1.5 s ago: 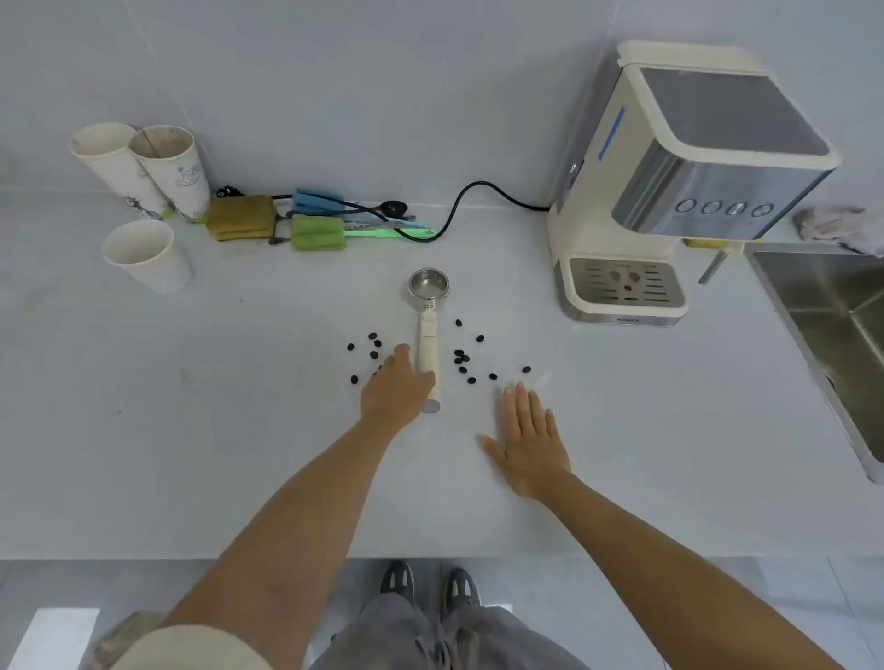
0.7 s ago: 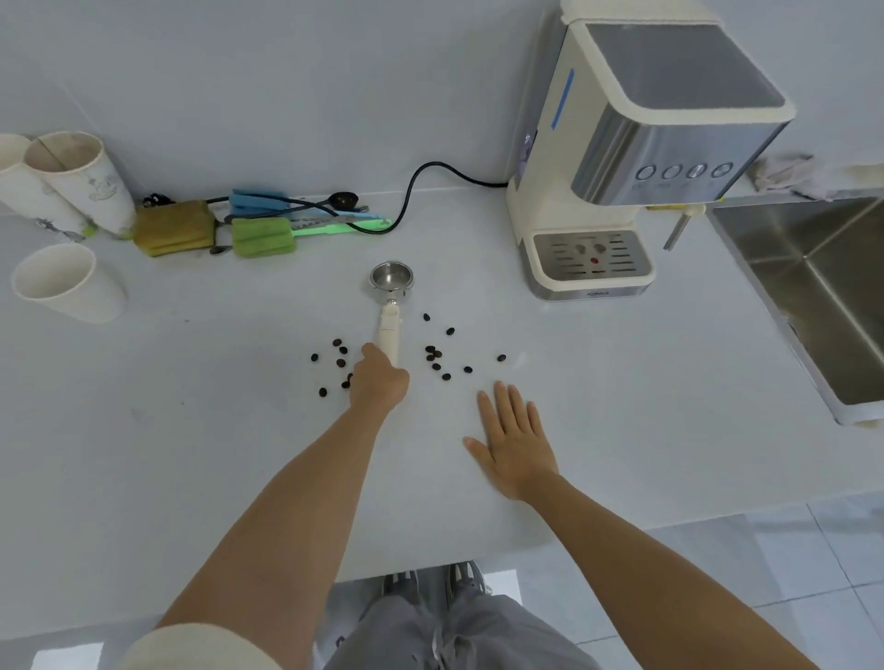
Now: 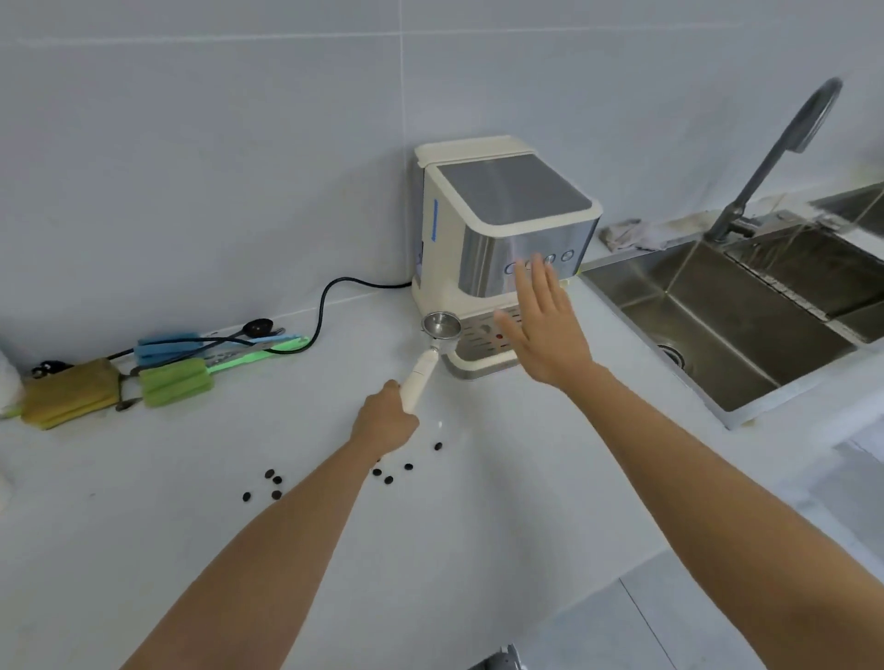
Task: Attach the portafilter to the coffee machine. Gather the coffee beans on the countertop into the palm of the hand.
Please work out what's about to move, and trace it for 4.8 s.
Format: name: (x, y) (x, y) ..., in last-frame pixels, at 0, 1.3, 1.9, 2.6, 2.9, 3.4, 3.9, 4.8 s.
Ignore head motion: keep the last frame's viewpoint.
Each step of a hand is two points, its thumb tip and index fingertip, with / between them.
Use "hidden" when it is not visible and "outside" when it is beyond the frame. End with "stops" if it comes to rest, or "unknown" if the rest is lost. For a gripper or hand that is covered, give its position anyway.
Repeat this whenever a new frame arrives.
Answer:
portafilter with cream handle: (423, 369) (463, 312) (470, 315) (504, 312) (512, 309) (517, 309) (513, 318) (513, 318)
left hand: (407, 419)/(400, 399) (454, 339)/(455, 321) (465, 341)/(462, 322) (510, 353)/(489, 337) (523, 350)/(500, 337) (530, 349)/(506, 337) (507, 349)/(473, 328) (289, 558)/(223, 527)
right hand: (497, 307)/(521, 258) (519, 237)/(512, 191) (519, 237)/(512, 190) (517, 236)/(511, 191) (516, 236)/(510, 192) (517, 236)/(511, 192) (495, 255)/(500, 203) (405, 476)/(424, 422)

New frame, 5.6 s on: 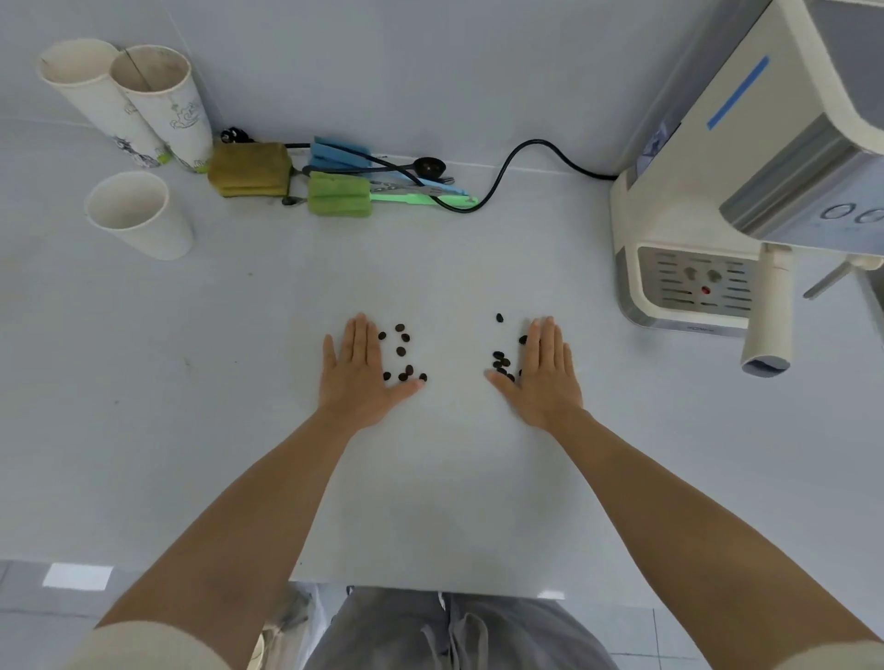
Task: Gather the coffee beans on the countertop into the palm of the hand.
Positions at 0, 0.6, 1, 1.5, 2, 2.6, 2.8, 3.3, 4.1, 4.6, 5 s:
dark coffee beans: (450, 359) (422, 335) (408, 350) (376, 396) (376, 406) hidden hidden hidden (419, 382) (351, 436) (321, 447)
left hand: (419, 379)/(365, 319) (452, 374)/(427, 306) (449, 384)/(426, 315) (431, 420)/(398, 348) (344, 374)/(372, 378) (335, 381)/(389, 389) (345, 383)/(397, 391) (353, 389)/(404, 397) (409, 375)/(454, 369) (387, 383)/(429, 384) (366, 395)/(407, 395)
right hand: (488, 369)/(539, 320) (456, 354)/(475, 303) (422, 364)/(432, 316) (404, 401)/(411, 351) (414, 410)/(422, 350) (416, 370)/(426, 373) (420, 384)/(436, 392) (427, 376)/(441, 388) (388, 372)/(409, 407) (455, 350)/(468, 325) (453, 378)/(468, 369)

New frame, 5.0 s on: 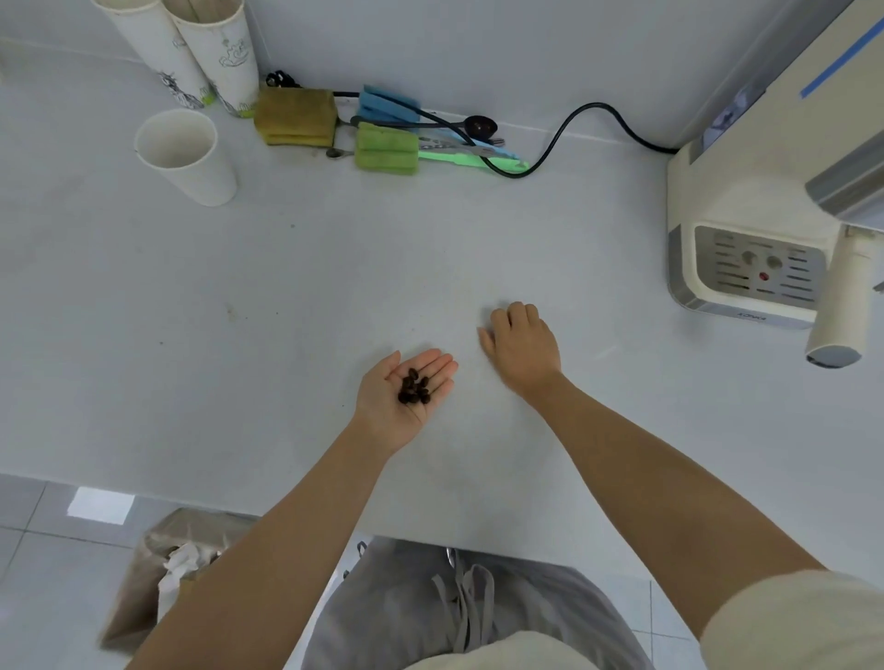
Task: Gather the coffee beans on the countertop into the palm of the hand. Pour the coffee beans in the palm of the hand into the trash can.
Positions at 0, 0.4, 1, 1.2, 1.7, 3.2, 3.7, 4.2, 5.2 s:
dark coffee beans: (414, 388) (421, 391) (429, 392) (452, 388) (463, 399) (361, 425) (255, 623) (230, 664) (248, 600)
left hand: (405, 356)/(448, 359) (415, 357)/(457, 361) (420, 357)/(464, 364) (444, 354)/(482, 356) (470, 364)/(487, 361) (341, 396)/(375, 373) (221, 601)/(228, 567) (208, 656)/(199, 654) (231, 610)/(250, 590)
right hand: (491, 347)/(508, 338) (503, 352)/(508, 355) (492, 316)/(515, 341) (458, 311)/(486, 356) (460, 343)/(475, 373) (375, 386)/(351, 371) (225, 565)/(211, 627) (200, 638)/(193, 665) (235, 588)/(235, 611)

